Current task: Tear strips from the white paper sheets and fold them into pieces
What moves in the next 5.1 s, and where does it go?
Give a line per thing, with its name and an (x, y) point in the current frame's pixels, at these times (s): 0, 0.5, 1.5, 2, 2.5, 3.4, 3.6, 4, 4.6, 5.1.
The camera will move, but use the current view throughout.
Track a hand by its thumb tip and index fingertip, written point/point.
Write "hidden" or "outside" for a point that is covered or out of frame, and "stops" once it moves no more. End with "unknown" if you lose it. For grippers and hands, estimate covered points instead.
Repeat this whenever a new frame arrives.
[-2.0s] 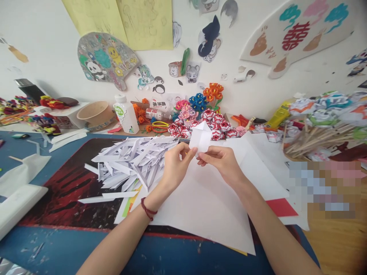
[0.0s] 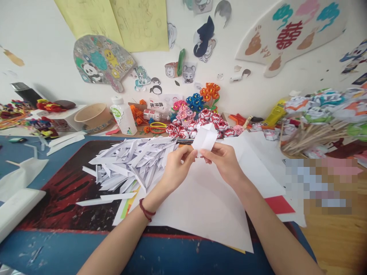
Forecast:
white folded paper piece: (205, 139) (204, 150) (211, 172) (209, 170) (209, 173) (209, 176) stops
left hand: (197, 151)/(196, 160) (192, 155)/(191, 159) (205, 175)/(200, 169) (201, 172)/(202, 166) (201, 170)/(204, 168) (203, 172)/(204, 173) (203, 176)/(202, 175) (203, 175)/(201, 176) (201, 177)/(200, 180) (201, 172)/(202, 167)
right hand: (202, 151)/(202, 153) (213, 140)/(210, 142) (219, 173)/(227, 176) (217, 172)/(220, 173) (218, 170)/(217, 170) (221, 169)/(215, 174) (218, 172)/(216, 177) (218, 173)/(216, 177) (222, 176)/(216, 178) (227, 178)/(214, 177)

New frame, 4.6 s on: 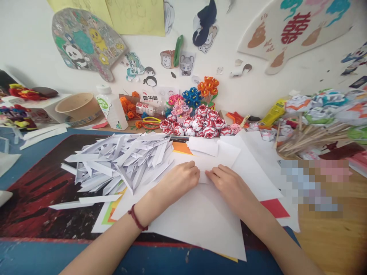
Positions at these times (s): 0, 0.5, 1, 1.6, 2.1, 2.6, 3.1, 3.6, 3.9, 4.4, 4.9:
white folded paper piece: (203, 177) (201, 178) (202, 174) (203, 181) (204, 178) (203, 179) (203, 167) (200, 172) (200, 174) (202, 174) (204, 176)
left hand: (194, 178)/(193, 182) (194, 172)/(195, 168) (200, 179)/(198, 173) (200, 173)/(195, 183) (198, 169)/(197, 175) (198, 168)/(195, 172) (199, 169)/(196, 174) (189, 170)/(193, 168) (190, 170)/(195, 169) (192, 169)/(196, 173) (196, 176)/(193, 176)
right hand: (216, 177)/(210, 180) (222, 180)/(207, 179) (208, 176)/(208, 173) (205, 176)/(209, 180) (207, 171)/(209, 177) (205, 175)/(210, 182) (207, 171)/(208, 174) (209, 172)/(211, 175) (210, 172)/(207, 169) (213, 171)/(212, 176) (211, 172)/(210, 174)

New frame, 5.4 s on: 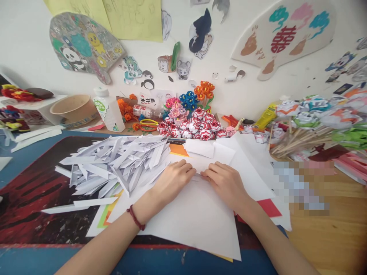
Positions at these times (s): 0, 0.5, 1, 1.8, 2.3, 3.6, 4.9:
left hand: (192, 177)/(192, 176) (189, 180)/(189, 180) (192, 179)/(192, 180) (188, 177)/(187, 180) (193, 176)/(193, 175) (195, 171)/(193, 176) (185, 180)/(183, 185)
right hand: (206, 174)/(206, 179) (210, 177)/(204, 177) (204, 176)/(202, 175) (205, 176)/(203, 175) (199, 177)/(199, 175) (207, 165)/(205, 176) (205, 181)/(200, 182)

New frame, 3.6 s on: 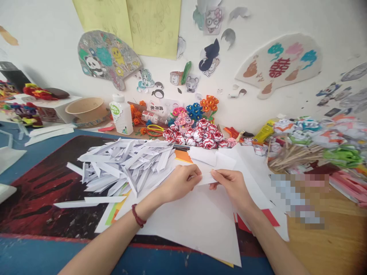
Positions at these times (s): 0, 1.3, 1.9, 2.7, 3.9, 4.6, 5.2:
white folded paper piece: (206, 179) (199, 184) (203, 182) (203, 181) hidden hidden hidden
left hand: (201, 176)/(199, 181) (190, 185)/(188, 189) (201, 182)/(198, 184) (196, 178)/(197, 185) (196, 182)/(193, 187) (189, 170)/(188, 173) (192, 174)/(194, 173)
right hand: (212, 171)/(210, 182) (209, 187)/(203, 187) (208, 181)/(205, 185) (209, 182)/(208, 188) (203, 161)/(203, 155) (203, 163)/(204, 157) (211, 155)/(207, 154)

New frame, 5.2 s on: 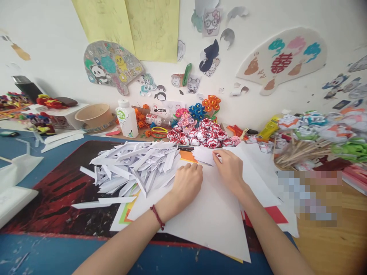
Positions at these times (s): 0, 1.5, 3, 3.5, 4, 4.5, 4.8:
white rectangular paper slip: (205, 156) (207, 162) (212, 165) (213, 170) (214, 174) (219, 176) (219, 174)
left hand: (198, 174)/(200, 173) (203, 160)/(204, 167) (203, 160)/(204, 164) (200, 157)/(200, 165) (200, 160)/(200, 165) (203, 160)/(198, 171) (205, 161)/(201, 172)
right hand: (216, 155)/(212, 154) (203, 160)/(203, 158) (208, 158)/(207, 166) (207, 159)/(208, 168) (203, 163)/(207, 171) (206, 161)/(207, 170) (208, 159)/(208, 169)

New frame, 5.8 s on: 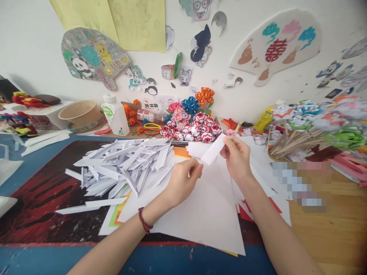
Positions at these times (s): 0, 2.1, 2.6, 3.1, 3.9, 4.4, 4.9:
white rectangular paper slip: (214, 149) (195, 167) (195, 170) (198, 172) (198, 173) stops
left hand: (202, 165)/(200, 177) (191, 152)/(191, 153) (192, 152)/(188, 159) (193, 154)/(192, 160) stops
right hand: (225, 138)/(225, 147) (195, 159)/(196, 163) unknown

